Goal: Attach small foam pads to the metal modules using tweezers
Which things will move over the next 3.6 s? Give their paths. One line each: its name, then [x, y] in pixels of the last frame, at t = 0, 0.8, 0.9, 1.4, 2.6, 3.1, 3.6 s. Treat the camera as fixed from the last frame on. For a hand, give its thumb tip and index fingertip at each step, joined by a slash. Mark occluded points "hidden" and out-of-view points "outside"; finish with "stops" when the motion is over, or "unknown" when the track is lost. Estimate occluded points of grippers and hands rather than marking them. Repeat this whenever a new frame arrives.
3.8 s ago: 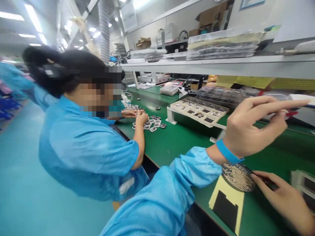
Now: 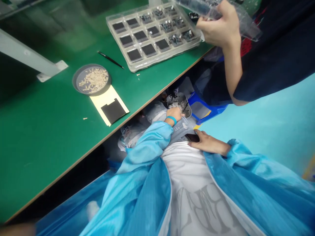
black smartphone: [193, 138] [204, 144] [204, 144] [204, 144] [203, 143] [202, 143] [195, 138]
left hand: [184, 114]/[178, 114] [185, 115]/[179, 115] [186, 115]/[179, 115] [186, 116]/[179, 116] [186, 116]/[180, 117] [187, 124]/[183, 121] [189, 134]/[182, 140]
right hand: [189, 143]/[193, 133] [200, 147]/[201, 138] [200, 141]/[200, 139] [201, 135]/[201, 140] [196, 143]/[200, 138] [196, 143]/[199, 137] [190, 140]/[194, 126]

